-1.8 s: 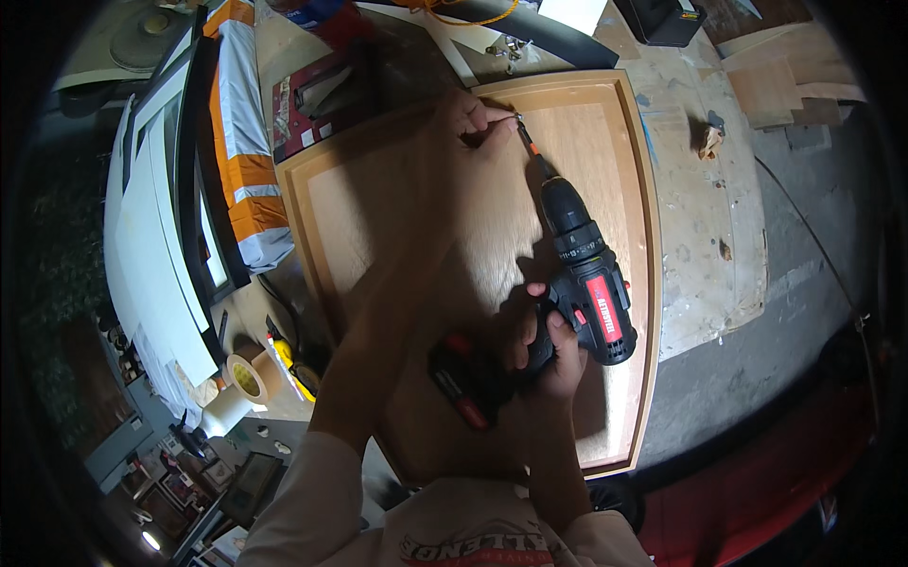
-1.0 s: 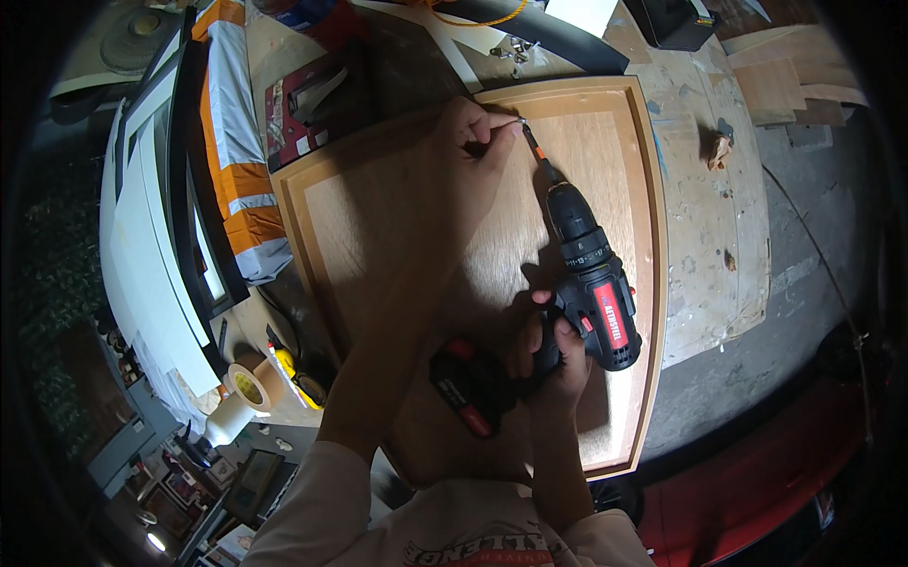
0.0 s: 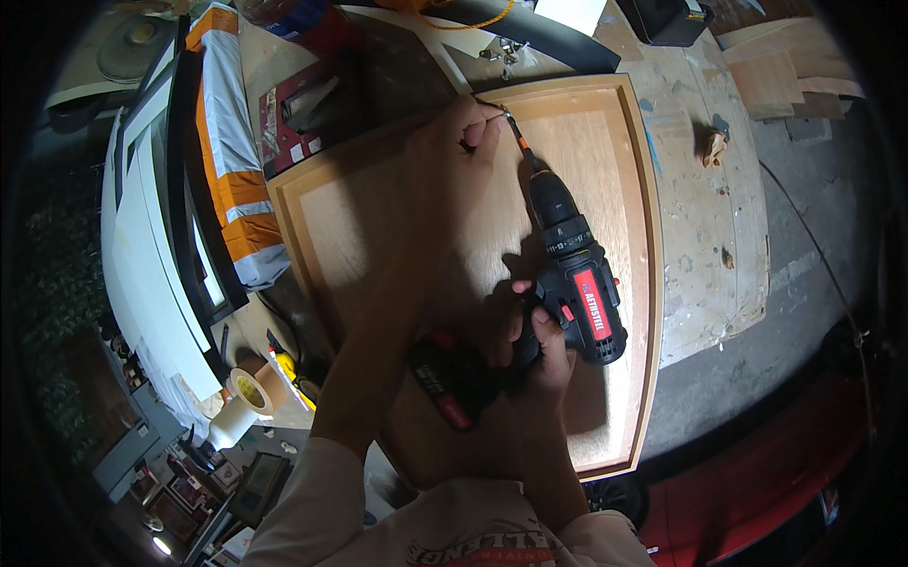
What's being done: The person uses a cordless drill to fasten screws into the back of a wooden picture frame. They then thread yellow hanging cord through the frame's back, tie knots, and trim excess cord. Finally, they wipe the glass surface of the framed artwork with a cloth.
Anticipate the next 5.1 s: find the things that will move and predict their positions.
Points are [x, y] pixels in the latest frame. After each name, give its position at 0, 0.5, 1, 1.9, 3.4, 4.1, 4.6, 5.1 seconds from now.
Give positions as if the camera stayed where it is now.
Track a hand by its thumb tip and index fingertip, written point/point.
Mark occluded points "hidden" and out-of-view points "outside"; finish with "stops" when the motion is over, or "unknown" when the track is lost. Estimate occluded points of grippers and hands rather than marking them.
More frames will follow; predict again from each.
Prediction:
left hand: [494, 121]/[467, 140] [493, 119]/[467, 140] [492, 119]/[463, 140] [493, 119]/[464, 141] [497, 116]/[480, 89] [493, 115]/[480, 103] [517, 99]/[520, 85] [524, 72]/[521, 61]

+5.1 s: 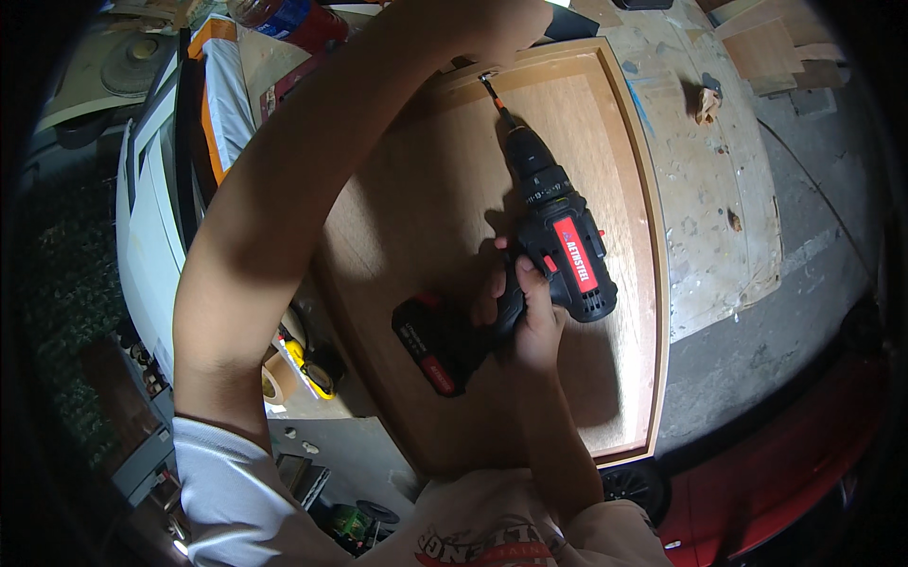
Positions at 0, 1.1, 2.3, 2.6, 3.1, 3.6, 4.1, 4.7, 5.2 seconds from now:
black and red cordless drill: [553, 238] [536, 241] [539, 239] [538, 237] [683, 373] [738, 263] [721, 223] [738, 256] [738, 256]
left hand: [504, 47]/[502, 39] [498, 72]/[508, 44] [498, 73]/[505, 47] [500, 71]/[506, 45] [490, 34]/[479, 23] [437, 425]/[431, 419] [437, 413]/[430, 404] [445, 470]/[445, 466] [460, 481]/[461, 477]
right hand: [529, 257]/[502, 240] [503, 254]/[490, 255] [509, 248]/[490, 236] [506, 249]/[488, 235] [658, 419]/[643, 359] [738, 289]/[759, 237] [714, 251]/[744, 203] outside outside

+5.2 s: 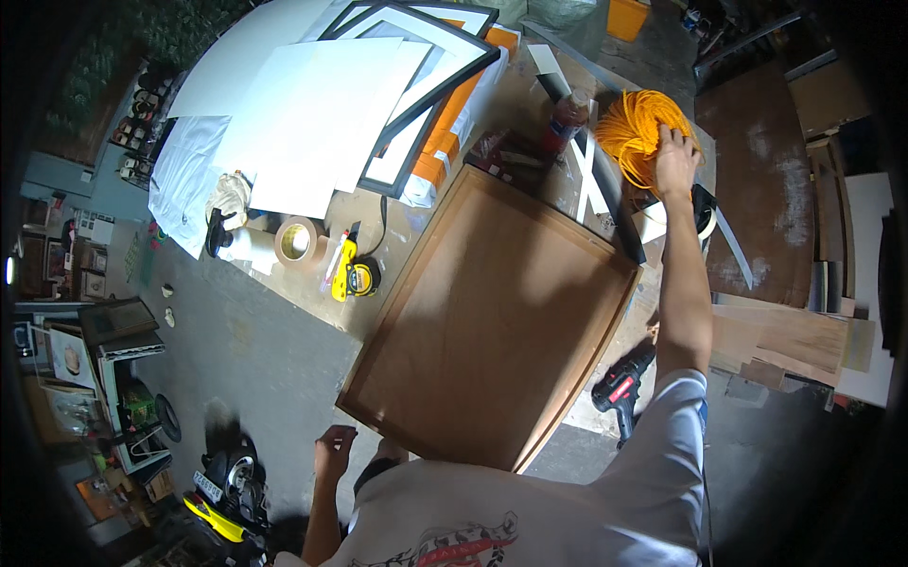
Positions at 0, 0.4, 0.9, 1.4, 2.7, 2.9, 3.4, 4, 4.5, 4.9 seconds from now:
bundle of yellow cord: [643, 135] [724, 172] [378, 459] [440, 397] [484, 380] [483, 385] [480, 380] [484, 374] [482, 372] [482, 386]
left hand: [353, 432]/[353, 431] [406, 397]/[411, 387] [455, 500]/[470, 420] [404, 360]/[406, 352] [449, 387]/[441, 368] [431, 390]/[422, 370] [435, 403]/[434, 396] [425, 406]/[423, 403] [423, 407]/[423, 404] [480, 409]/[448, 373]
right hand: [664, 145]/[663, 127] [729, 228]/[766, 213] [474, 442]/[521, 434] [488, 365]/[494, 344] [540, 337]/[540, 326] [529, 334]/[526, 330] [511, 362]/[500, 359] [483, 409]/[495, 407] [486, 414]/[496, 412] [533, 505]/[526, 498]

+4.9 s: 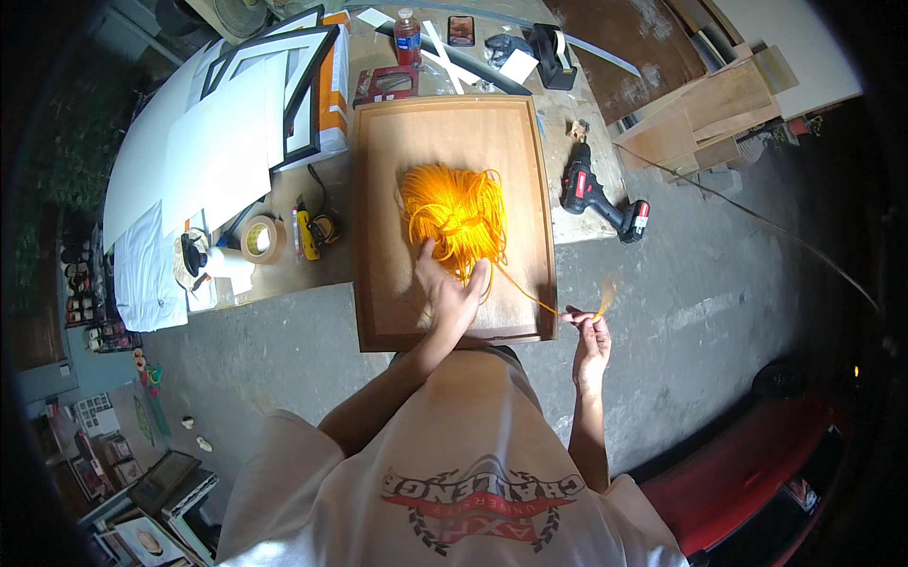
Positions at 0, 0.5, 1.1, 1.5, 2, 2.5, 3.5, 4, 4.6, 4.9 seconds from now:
bundle of yellow cord: [454, 217] [432, 241] [419, 260] [414, 265] [420, 263] [419, 263] [382, 281] [403, 222] [393, 110] [393, 124]
left hand: [475, 259]/[428, 243] [403, 252]/[411, 229] [413, 295]/[396, 236] [372, 298]/[352, 273] [359, 317]/[359, 314] [378, 316]/[373, 310] [395, 346]/[362, 310] [397, 219]/[366, 182] [399, 150]/[397, 121] [430, 247]/[438, 225]
right hand: [585, 319]/[575, 319] [604, 305]/[608, 296] [690, 271]/[692, 259] [510, 280]/[524, 257] [505, 261]/[501, 259] [471, 235]/[456, 232] [835, 387]/[828, 353] [799, 335]/[784, 320] [669, 180]/[668, 175] [496, 260]/[497, 258]

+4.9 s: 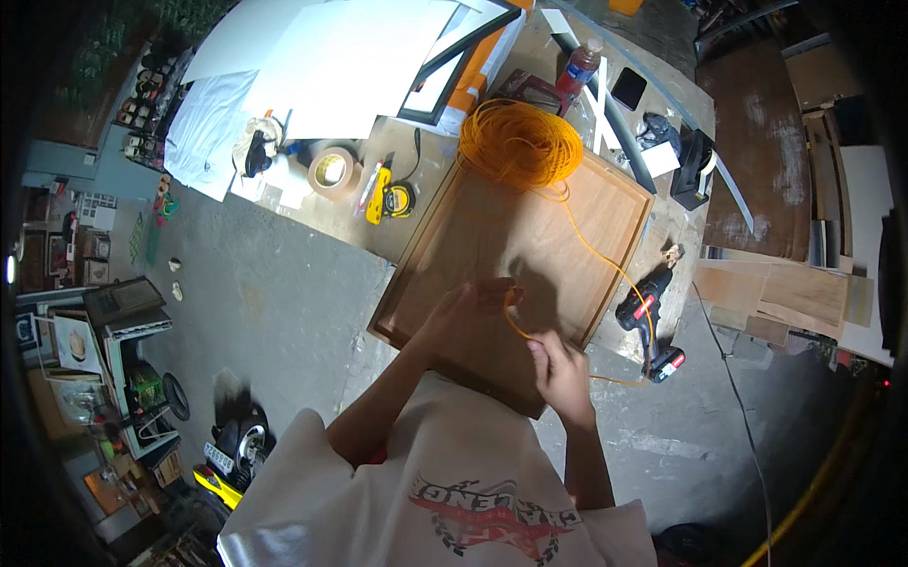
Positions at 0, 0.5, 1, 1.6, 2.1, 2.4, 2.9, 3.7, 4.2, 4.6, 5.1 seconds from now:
left hand: [487, 297]/[507, 278] [484, 350]/[494, 342] [489, 387]/[497, 387] [495, 385]/[497, 387] [505, 393]/[501, 393] [503, 395]/[499, 394] [490, 385]/[492, 384] [487, 385]/[487, 381] [483, 386]/[485, 382] [485, 379]/[486, 375] [490, 384]/[491, 380]
right hand: [536, 344]/[538, 342] [488, 361]/[487, 357] [545, 401]/[545, 398] [550, 403]/[549, 408] [536, 407]/[536, 411] [537, 408]/[536, 411] [548, 423]/[552, 410] [508, 397]/[505, 391] [499, 391]/[498, 386] [495, 390]/[497, 386] [498, 376]/[498, 379]

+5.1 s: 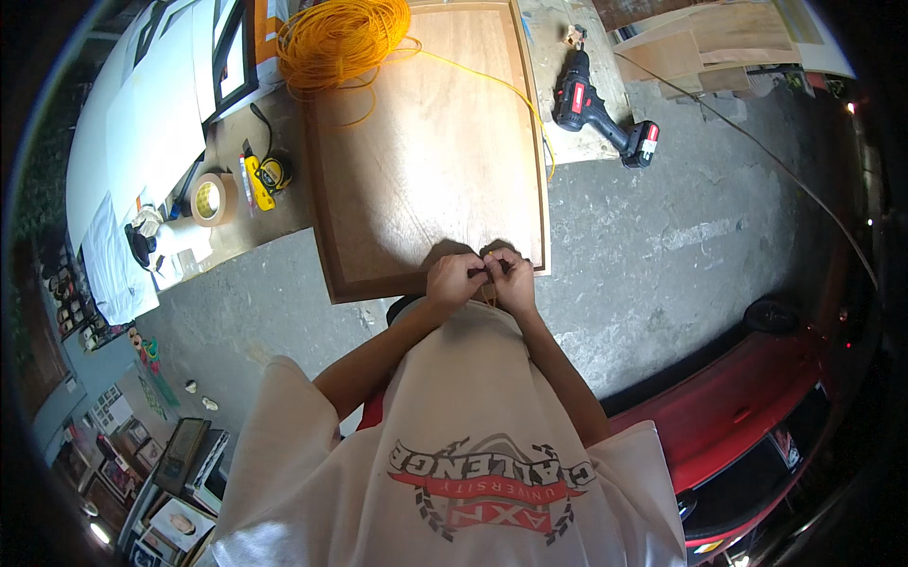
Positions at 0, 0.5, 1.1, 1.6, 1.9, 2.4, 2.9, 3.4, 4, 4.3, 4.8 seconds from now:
right hand: [485, 258]/[487, 261] [481, 296]/[485, 292] [545, 258]/[542, 251] [499, 273]/[494, 260] [504, 270]/[499, 263] [494, 266]/[497, 262] [494, 276]/[496, 263] [492, 284]/[495, 265] [489, 283]/[495, 264] [491, 278]/[495, 261] [500, 270]/[498, 256]

